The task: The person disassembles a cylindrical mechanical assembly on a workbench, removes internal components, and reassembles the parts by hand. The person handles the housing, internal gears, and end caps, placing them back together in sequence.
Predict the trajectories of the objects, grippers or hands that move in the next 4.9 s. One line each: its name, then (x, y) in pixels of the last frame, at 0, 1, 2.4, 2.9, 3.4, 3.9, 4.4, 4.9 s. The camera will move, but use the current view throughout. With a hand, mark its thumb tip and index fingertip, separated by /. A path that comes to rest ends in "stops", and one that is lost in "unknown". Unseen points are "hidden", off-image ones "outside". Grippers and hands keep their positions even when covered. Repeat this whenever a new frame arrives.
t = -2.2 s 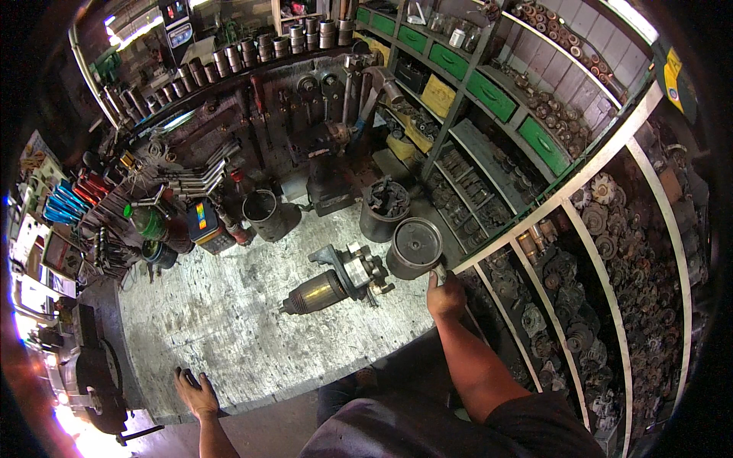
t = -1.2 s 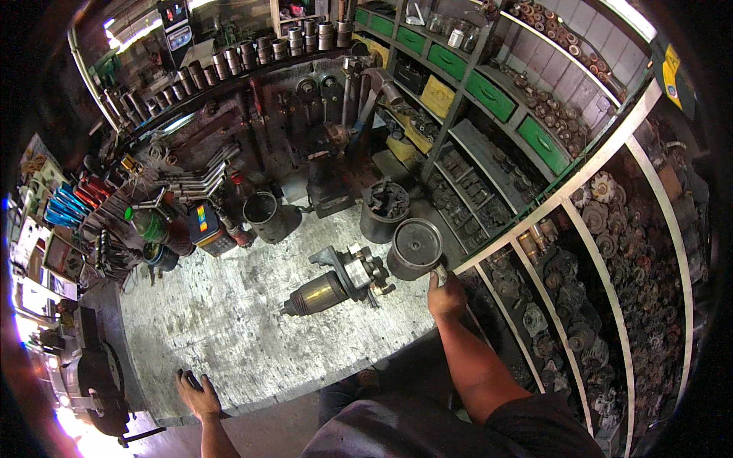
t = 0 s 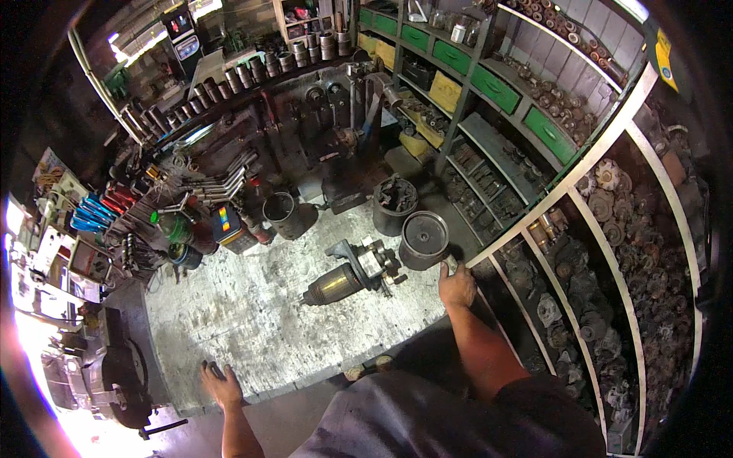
left hand: (226, 369)/(209, 364) (389, 207)/(365, 213) (389, 209)/(369, 214) (415, 223)/(392, 202) (412, 221)/(391, 205) (414, 223)/(393, 200) (415, 223)/(391, 204) (414, 224)/(393, 207)
right hand: (443, 266)/(460, 264) (447, 254)/(447, 242) (387, 195)/(374, 184) (418, 203)/(395, 190) stops

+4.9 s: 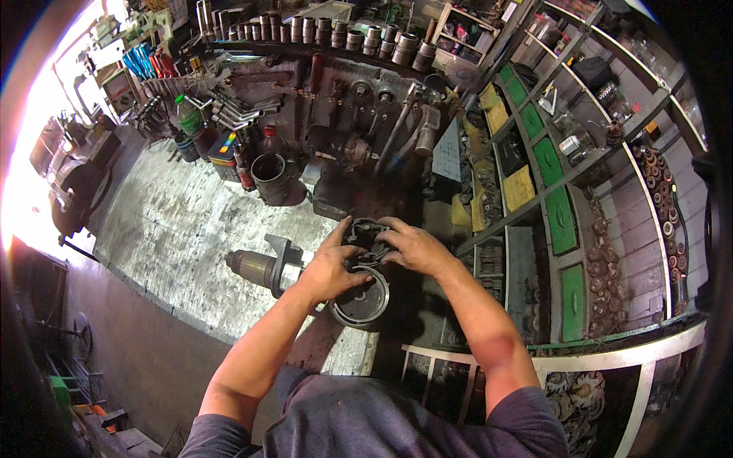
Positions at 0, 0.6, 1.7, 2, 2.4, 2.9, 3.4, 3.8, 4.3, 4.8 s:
left hand: (366, 280)/(363, 249) (369, 281)/(362, 246) (348, 282)/(335, 244) (309, 324)/(302, 309) (287, 332)/(281, 320) (290, 333)/(285, 320) (292, 334)/(286, 321) (292, 333)/(287, 322) (289, 333)/(285, 321) (287, 335)/(281, 317)
right hand: (386, 261)/(378, 237) (387, 263)/(378, 238) (382, 241)/(384, 217) (380, 220)/(379, 214) (387, 227)/(381, 215) (384, 227)/(386, 221) (389, 229)/(383, 220) (390, 229)/(386, 220) (404, 250)/(414, 238) (367, 333)/(373, 327)

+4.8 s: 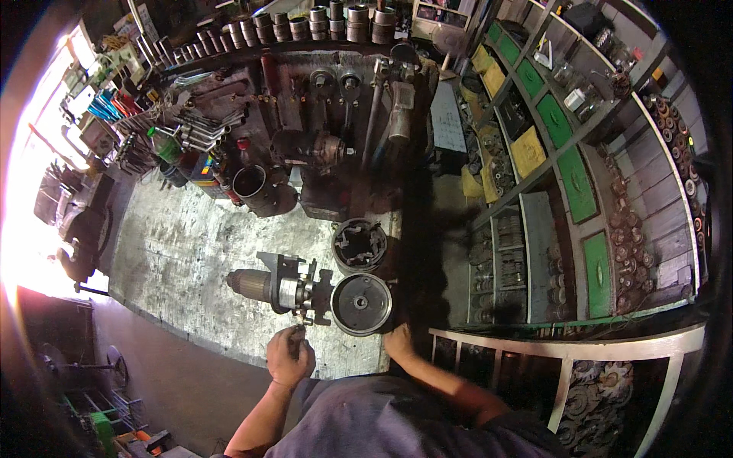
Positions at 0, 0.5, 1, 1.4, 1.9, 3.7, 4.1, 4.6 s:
left hand: (301, 344)/(292, 328) (303, 346)/(293, 329) (305, 347)/(298, 333) (308, 351)/(299, 335) (305, 348)/(300, 336) (341, 269)/(341, 251) (356, 261)/(359, 248) (357, 261)/(360, 247)
right hand: (385, 328)/(391, 321) (385, 323)/(389, 304) (402, 269)/(402, 251) (364, 263)/(362, 251) (364, 265)/(363, 253) (393, 314)/(401, 299) (379, 320)/(385, 301) (380, 318)/(385, 298)

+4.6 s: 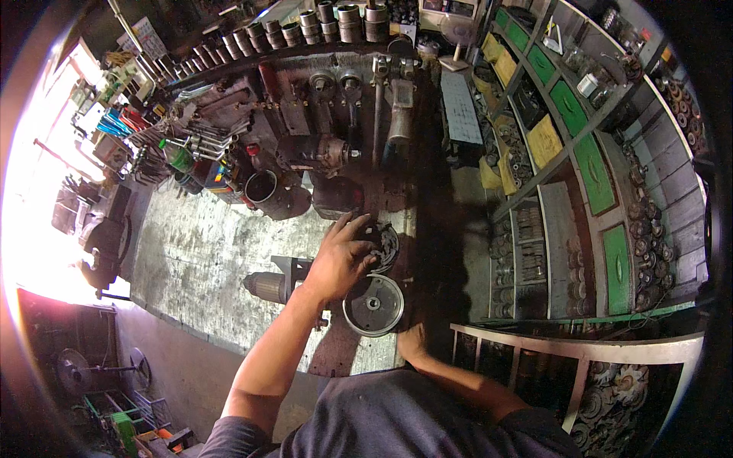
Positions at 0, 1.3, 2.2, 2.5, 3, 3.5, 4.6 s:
left hand: (370, 261)/(373, 247) (379, 280)/(375, 253) (382, 290)/(371, 256) (383, 290)/(370, 255) (354, 299)/(338, 256) (231, 313)/(212, 307) (240, 309)/(229, 305)
right hand: (396, 316)/(402, 297) (397, 323)/(401, 303) (395, 318)/(403, 299) (395, 319)/(403, 298) (396, 320)/(402, 298) (396, 325)/(403, 303) (426, 294)/(435, 288)

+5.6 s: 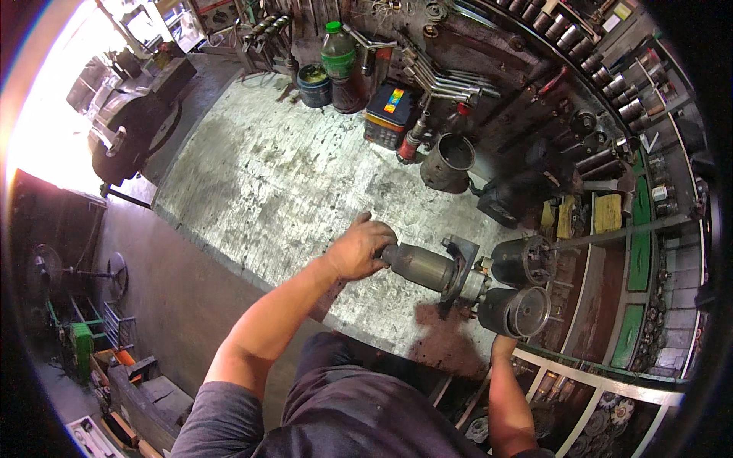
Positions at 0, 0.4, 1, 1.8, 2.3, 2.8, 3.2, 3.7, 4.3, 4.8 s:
left hand: (382, 267)/(395, 242) (385, 269)/(391, 244) (380, 280)/(388, 249) (369, 291)/(381, 276) (380, 280)/(389, 251) (380, 276)/(390, 249) (379, 280)/(388, 256) (378, 282)/(386, 259) (369, 298)/(380, 278) (379, 287)/(386, 258)

